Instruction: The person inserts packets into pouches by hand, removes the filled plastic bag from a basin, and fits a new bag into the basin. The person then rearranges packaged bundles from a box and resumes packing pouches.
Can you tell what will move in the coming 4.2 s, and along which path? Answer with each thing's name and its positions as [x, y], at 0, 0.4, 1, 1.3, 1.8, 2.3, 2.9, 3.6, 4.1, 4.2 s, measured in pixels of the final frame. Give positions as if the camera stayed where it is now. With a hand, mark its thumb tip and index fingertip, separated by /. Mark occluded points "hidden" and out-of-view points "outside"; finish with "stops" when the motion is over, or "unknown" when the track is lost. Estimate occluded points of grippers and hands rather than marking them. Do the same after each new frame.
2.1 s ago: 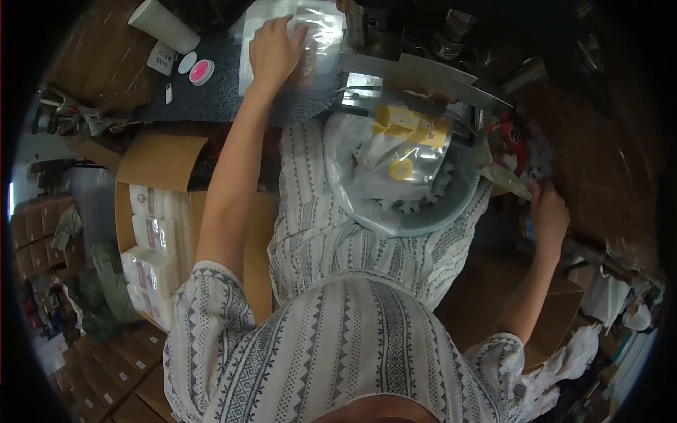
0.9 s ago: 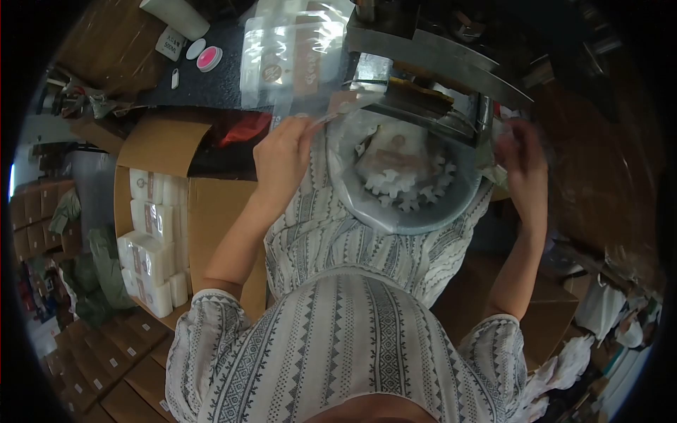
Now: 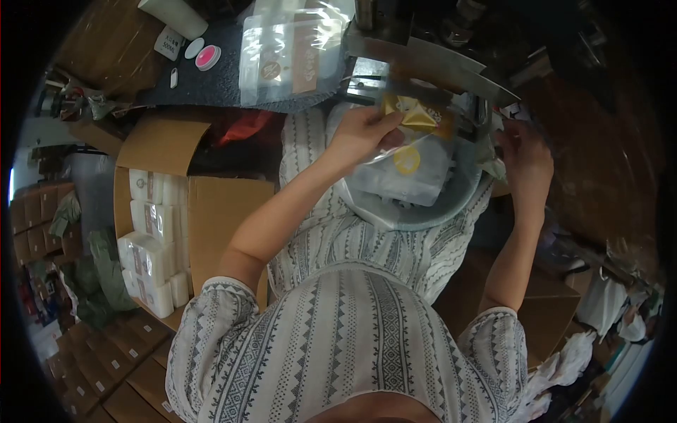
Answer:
clear pouch with gold label: [290, 61] [288, 90] [354, 126] [400, 150] [408, 135] hidden hidden hidden hidden hidden
clear pouch with gold label: hidden hidden [291, 51] [291, 51] [291, 64] [360, 124] [407, 136] hidden hidden hidden
clear pouch with gold label: hidden hidden hidden hidden hidden [289, 60] [287, 63] [397, 139] [407, 132] [407, 132]
white plastic spout: hidden hidden [415, 139] [425, 84] hidden hidden hidden hidden hidden hidden
left hand: [399, 114]/[399, 128] [308, 111]/[305, 90] [363, 149]/[364, 144] [407, 118]/[402, 126] [322, 104]/[314, 73] [358, 144]/[358, 139] [345, 62]/[326, 51] [390, 152]/[391, 145] [337, 63]/[313, 41] [330, 93]/[310, 59]
right hand: [504, 137]/[510, 124] [498, 131]/[495, 114] [427, 146]/[417, 125] [483, 134]/[485, 112] [502, 133]/[506, 127] [417, 131]/[406, 113] [506, 142]/[508, 131] [430, 127]/[427, 106] [502, 113]/[503, 107] [506, 117]/[506, 109]

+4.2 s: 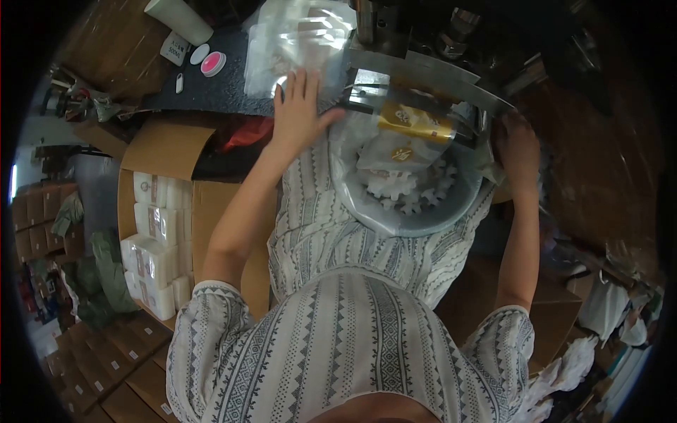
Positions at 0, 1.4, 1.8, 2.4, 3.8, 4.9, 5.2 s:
clear pouch with gold label: [295, 63] [408, 152] hidden hidden hidden hidden hidden
clear pouch with gold label: hidden [296, 93] [374, 150] [406, 152] [403, 156] hidden hidden
clear pouch with gold label: hidden hidden [294, 59] [294, 59] [311, 121] [405, 148] [405, 148]
clear pouch with gold label: hidden hidden hidden hidden [294, 49] [292, 91] [334, 121]
white plastic spout: hidden [486, 132] [396, 147] [441, 142] hidden hidden hidden
left hand: [332, 101]/[313, 68] [309, 122]/[302, 109] [359, 160]/[356, 156] [390, 159]/[384, 155] [310, 132]/[310, 129] [316, 115]/[308, 96] [333, 141]/[334, 133]
right hand: [505, 123]/[505, 116] [483, 148]/[484, 128] [402, 158]/[398, 137] [447, 150]/[445, 134] [425, 140]/[420, 120] [511, 146]/[509, 136] [424, 138]/[433, 130]

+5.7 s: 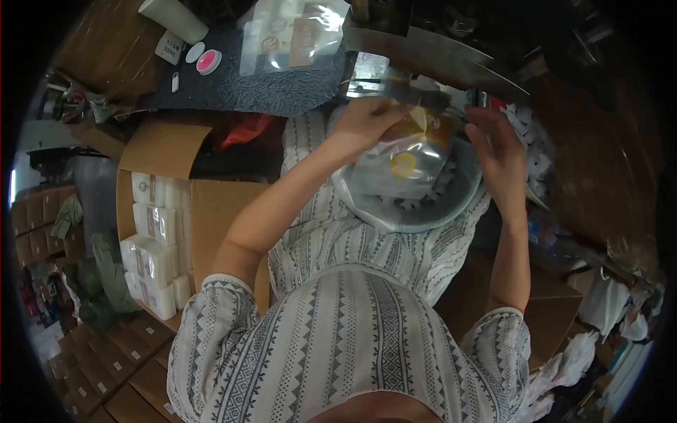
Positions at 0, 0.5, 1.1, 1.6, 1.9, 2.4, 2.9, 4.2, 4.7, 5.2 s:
clear pouch with gold label: hidden hidden [285, 87] [342, 126] [400, 158] [405, 142] [405, 142] hidden hidden hidden
clear pouch with gold label: hidden hidden hidden [291, 65] [291, 65] [292, 72] [292, 85] [403, 156] [408, 145] hidden
clear pouch with gold label: hidden hidden hidden hidden hidden hidden hidden [288, 74] [291, 86] [384, 149]
stack of clear printed pouches: [292, 38] [294, 29] [292, 63] stops
white plastic spout: hidden hidden hidden [405, 139] [424, 95] hidden hidden hidden hidden hidden
left hand: [405, 119]/[400, 127] [309, 8]/[299, 3] [317, 100]/[307, 76] [344, 146]/[346, 140] [394, 131]/[394, 132] [321, 99]/[310, 75] [307, 101]/[307, 93] [403, 123]/[399, 131] [309, 118]/[304, 93] [380, 160]/[378, 152]
right hand: [468, 129]/[474, 113] [508, 142]/[510, 126] [510, 131]/[511, 122] [412, 146]/[411, 124] [463, 123]/[463, 110] [505, 122]/[506, 110] [419, 130]/[416, 110] [489, 136]/[488, 116] [499, 138]/[498, 127] [423, 138]/[411, 119]

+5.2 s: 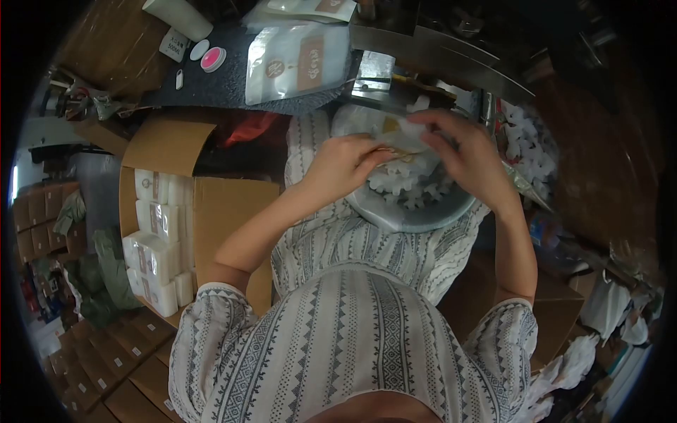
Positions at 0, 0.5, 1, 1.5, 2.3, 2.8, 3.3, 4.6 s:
clear pouch with gold label: [389, 148] [408, 142] [411, 148] [412, 146] hidden hidden hidden hidden
clear pouch with gold label: [296, 63] [296, 63] [296, 63] [296, 89] [385, 145] [412, 148] [406, 150] hidden
clear pouch with gold label: hidden hidden hidden hidden [298, 82] [298, 82] [314, 121] [405, 147]
clear pouch with gold label: hidden hidden hidden hidden hidden hidden [297, 63] [318, 118]
white plastic spout: [413, 127] [437, 140] hidden hidden hidden hidden hidden hidden
left hand: [385, 158]/[383, 151] [401, 152]/[394, 149] [414, 110]/[412, 123] [304, 119]/[295, 109] [365, 152]/[367, 146] [396, 100]/[393, 104] [313, 129]/[312, 124] [330, 132]/[331, 127]
right hand: [428, 138]/[416, 118] [454, 145]/[443, 127] [514, 145]/[513, 130] [523, 138]/[523, 126] [420, 138]/[413, 120] [513, 143]/[508, 132] [418, 127]/[419, 105] [425, 136]/[426, 114]

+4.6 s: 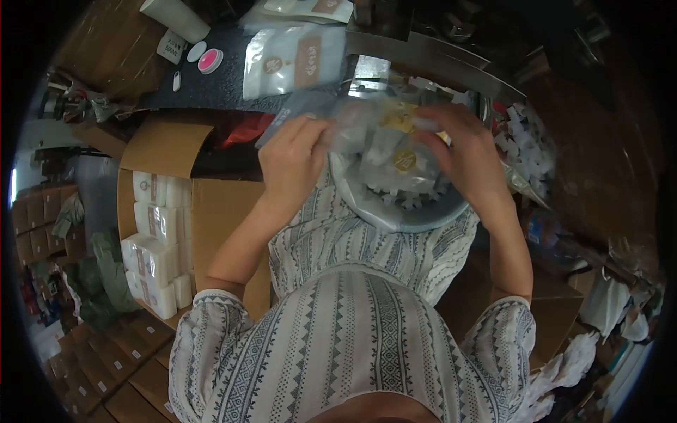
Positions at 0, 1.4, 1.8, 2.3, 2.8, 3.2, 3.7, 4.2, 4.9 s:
clear pouch with gold label: [293, 61] [355, 131] [403, 150] [403, 149] [403, 149] hidden hidden hidden hidden
clear pouch with gold label: hidden [294, 63] [294, 63] [294, 92] [306, 117] [395, 142] [404, 147] [404, 147] hidden
clear pouch with gold label: hidden hidden hidden hidden [292, 64] [292, 64] [292, 64] [315, 117] [407, 144]
left hand: [327, 132]/[327, 127] [359, 149]/[362, 140] [404, 105]/[404, 115] [293, 115]/[292, 103] [313, 123]/[313, 116] [379, 161]/[378, 157] [352, 72]/[339, 64] [319, 131]/[319, 122] [340, 69]/[324, 53]
right hand: [422, 135]/[423, 113] [410, 139]/[406, 120] [509, 141]/[516, 133] [517, 140]/[514, 130] [499, 129]/[505, 116] [424, 143]/[421, 119] [504, 145]/[504, 137] [409, 126]/[410, 102] [505, 134]/[507, 123]

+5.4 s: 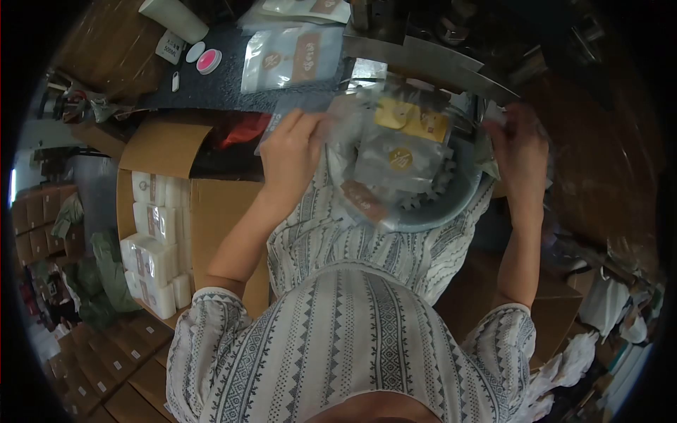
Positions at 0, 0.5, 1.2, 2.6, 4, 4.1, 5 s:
clear pouch with gold label: [312, 118] [390, 141] [403, 135] hidden hidden hidden hidden
clear pouch with gold label: [291, 59] [291, 59] [291, 59] [341, 115] [405, 152] [407, 150] hidden
clear pouch with gold label: hidden hidden hidden [292, 57] [292, 57] [292, 57] [378, 145]
white plastic spout: [494, 114] [420, 145] hidden hidden hidden hidden hidden
left hand: [319, 126]/[322, 121] [376, 162]/[380, 152] [377, 105]/[374, 106] [341, 135]/[342, 130] [408, 117]/[407, 123] [406, 111]/[407, 119] [362, 150]/[359, 147]
right hand: [492, 126]/[503, 112] [424, 156]/[418, 130] [372, 193]/[372, 162] [433, 133]/[428, 109] [480, 126]/[482, 111] [499, 129]/[498, 120] [413, 136]/[405, 116]

